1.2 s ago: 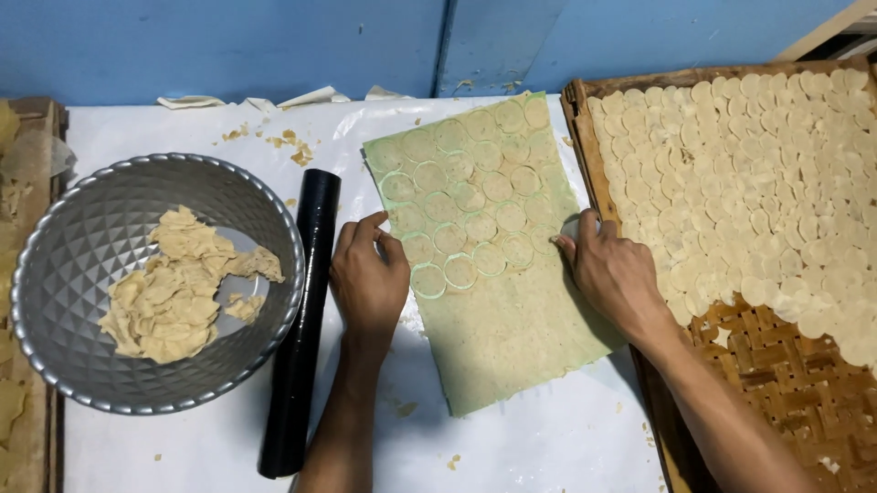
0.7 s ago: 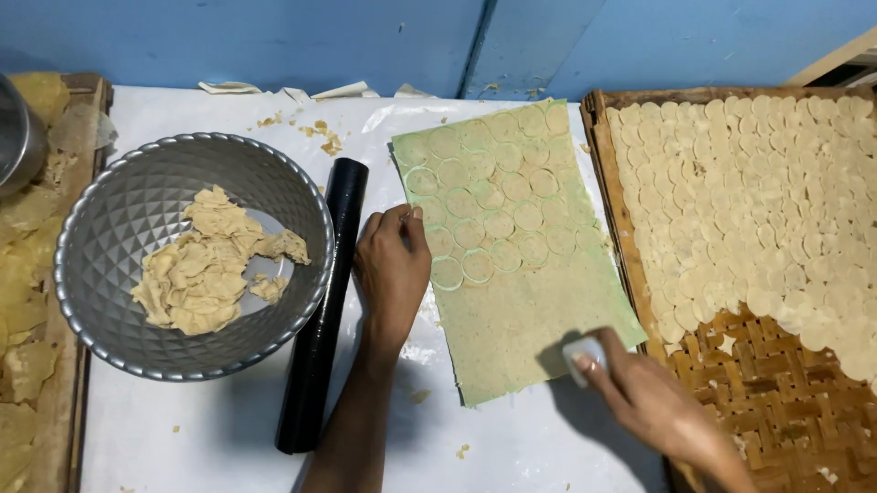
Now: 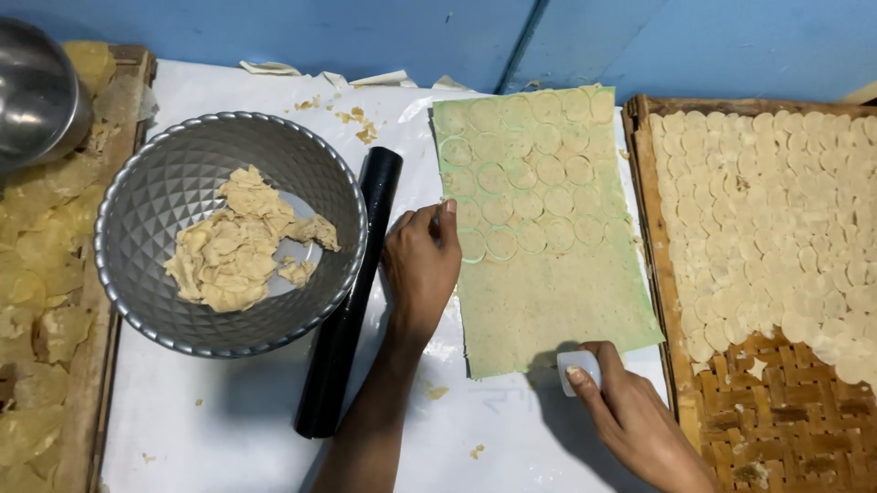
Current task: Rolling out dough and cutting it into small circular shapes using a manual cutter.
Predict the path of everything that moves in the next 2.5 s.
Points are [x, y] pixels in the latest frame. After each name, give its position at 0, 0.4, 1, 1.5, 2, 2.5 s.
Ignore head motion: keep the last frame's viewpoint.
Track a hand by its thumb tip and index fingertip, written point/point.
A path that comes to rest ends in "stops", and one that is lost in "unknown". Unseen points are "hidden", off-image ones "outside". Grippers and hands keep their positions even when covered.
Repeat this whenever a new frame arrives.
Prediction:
small translucent round cutter: [578, 371] [485, 283] [475, 281] [517, 276] [511, 272] [510, 263]
right hand: [575, 373]/[581, 367] [477, 302]/[492, 263] [475, 294]/[485, 262] [508, 290]/[522, 262] [498, 275]/[519, 256] [491, 274]/[515, 260]

